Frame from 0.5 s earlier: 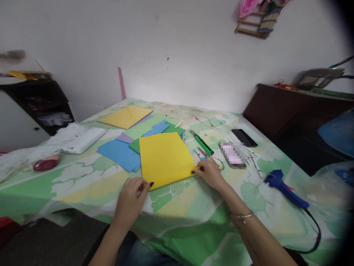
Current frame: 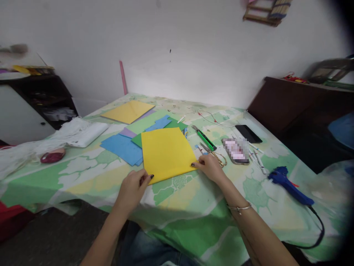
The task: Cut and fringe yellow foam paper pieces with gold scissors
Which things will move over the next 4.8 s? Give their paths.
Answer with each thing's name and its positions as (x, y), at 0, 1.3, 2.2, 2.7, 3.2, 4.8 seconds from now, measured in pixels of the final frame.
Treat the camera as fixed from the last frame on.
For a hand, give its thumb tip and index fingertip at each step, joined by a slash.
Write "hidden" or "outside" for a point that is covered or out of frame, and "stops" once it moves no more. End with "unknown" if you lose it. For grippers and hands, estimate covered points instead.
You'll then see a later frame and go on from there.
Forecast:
left hand: (151, 176)/(146, 184) (150, 177)/(144, 184) (160, 178)/(176, 175) (169, 188)/(178, 180) (162, 192)/(173, 180) (161, 181)/(176, 178)
right hand: (193, 163)/(201, 168) (193, 162)/(200, 166) (194, 161)/(200, 163) (178, 187)/(174, 176) (179, 188)/(184, 172) (182, 187)/(175, 178)

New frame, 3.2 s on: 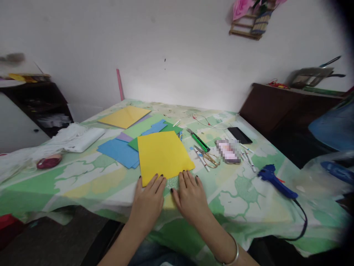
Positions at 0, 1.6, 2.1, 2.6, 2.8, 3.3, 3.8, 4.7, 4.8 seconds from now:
green utility knife: (199, 141) (199, 141) (199, 141) (199, 141) (198, 140) (204, 132) (233, 157) (241, 162) (242, 162)
blue patterned pen: (181, 136) (181, 136) (181, 136) (181, 136) (181, 136) (181, 136) (182, 135) (189, 130) (191, 130)
left hand: (158, 193)/(168, 181) (158, 182)/(172, 179) (151, 184)/(164, 185) (133, 194)/(150, 192) (137, 189)/(146, 191) (168, 173)/(170, 173) (186, 135)/(183, 132) (191, 122)/(189, 120) (191, 121)/(189, 119)
right hand: (175, 188)/(179, 174) (177, 188)/(170, 179) unknown

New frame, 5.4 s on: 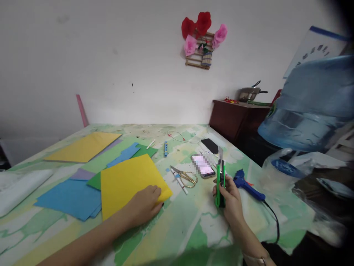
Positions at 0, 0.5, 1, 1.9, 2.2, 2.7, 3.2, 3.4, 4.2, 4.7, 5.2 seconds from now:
large yellow paper sheet: (132, 183) (147, 188) (147, 188) (147, 190) (149, 198) (150, 196) stops
green utility knife: (221, 181) (222, 219) (208, 225) (204, 220) (218, 231) (212, 228) (212, 230) (215, 234) (217, 248) (225, 237) (206, 245)
left hand: (161, 202)/(159, 201) (166, 222)/(160, 222) (164, 222)/(161, 225) (178, 225)/(173, 224) (184, 229)/(180, 230) (182, 232)/(189, 214) (184, 228)/(195, 217) (183, 229)/(195, 218) (183, 228)/(195, 217) (176, 241)/(175, 234) (176, 240)/(173, 231)
right hand: (218, 184)/(221, 177) (226, 227)/(226, 215) (220, 230)/(210, 217) (217, 217)/(202, 211) (234, 230)/(217, 218) (224, 222)/(210, 216) (227, 221)/(210, 213) (233, 224)/(214, 217) (236, 235)/(215, 227) (246, 238)/(227, 221) (222, 236)/(203, 223)

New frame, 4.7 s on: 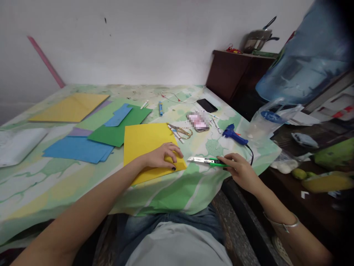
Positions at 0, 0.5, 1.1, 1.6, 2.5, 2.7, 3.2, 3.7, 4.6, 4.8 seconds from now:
green utility knife: (214, 163) (200, 167) (196, 166) (198, 168) (191, 170) (188, 171) (186, 171) (182, 173) (176, 177) (176, 178)
left hand: (176, 170)/(175, 167) (177, 169)/(174, 165) (171, 168)/(175, 158) (170, 165)/(179, 159) (170, 164)/(179, 159) stops
right hand: (229, 166)/(216, 157) (211, 166)/(197, 160) (207, 166)/(193, 161) (209, 167)/(195, 162) (202, 170)/(188, 166) (201, 170)/(186, 166) (199, 171)/(184, 171) (194, 174)/(180, 171) (189, 179)/(174, 173) (189, 180)/(175, 175)

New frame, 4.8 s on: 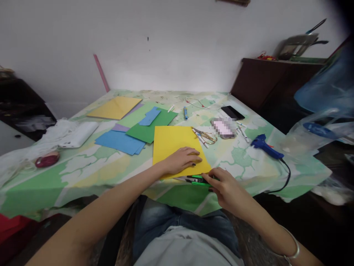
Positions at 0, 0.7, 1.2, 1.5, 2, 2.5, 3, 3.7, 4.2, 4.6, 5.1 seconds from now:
large yellow paper sheet: (179, 148) (178, 148) (179, 148) (179, 147) (179, 148) (180, 151) (180, 150) (178, 154) (169, 152) (155, 126) (148, 129)
green utility knife: (200, 180) (193, 181) (188, 184) (190, 185) (193, 187) (190, 186) (183, 193) (245, 165) (253, 165) stops
narrow yellow paper strip: hidden hidden hidden hidden hidden hidden hidden hidden hidden (174, 146) (178, 135)
left hand: (195, 164)/(202, 161) (195, 164)/(202, 162) (196, 163)/(202, 162) (196, 164)/(202, 161) (192, 160)/(198, 160) (168, 167)/(175, 158) (170, 167)/(176, 158) (164, 145)/(160, 134) (160, 135)/(151, 120) (139, 114)/(126, 99) (175, 137)/(177, 138)
right hand: (214, 185)/(200, 177) (206, 187)/(192, 177) (202, 191)/(188, 178) (201, 192)/(189, 181) (206, 194)/(192, 182) (203, 193)/(190, 181) (197, 201)/(182, 187) (258, 168)/(248, 160) (194, 172)/(189, 164) (192, 139)/(189, 142) (191, 129)/(185, 130)

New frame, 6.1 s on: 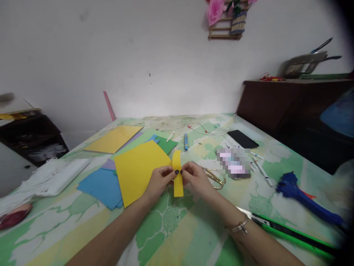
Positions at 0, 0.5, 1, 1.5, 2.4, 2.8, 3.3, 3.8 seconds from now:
narrow yellow paper strip: (178, 172) (175, 175) (176, 177) (175, 178) (173, 178) (174, 164) (166, 160) (160, 165)
left hand: (179, 172)/(179, 174) (174, 174)/(173, 173) (174, 174)/(172, 174) (174, 174)/(172, 171) (173, 173)/(171, 171) (174, 174)/(172, 173) (170, 171)/(169, 168) (167, 168)/(166, 164)
right hand: (180, 172)/(182, 173) (178, 174)/(180, 173) (178, 174)/(180, 172) (179, 176)/(180, 172) (176, 174)/(177, 171) (177, 172)/(177, 172) (176, 181)/(174, 182) (176, 174)/(179, 175)

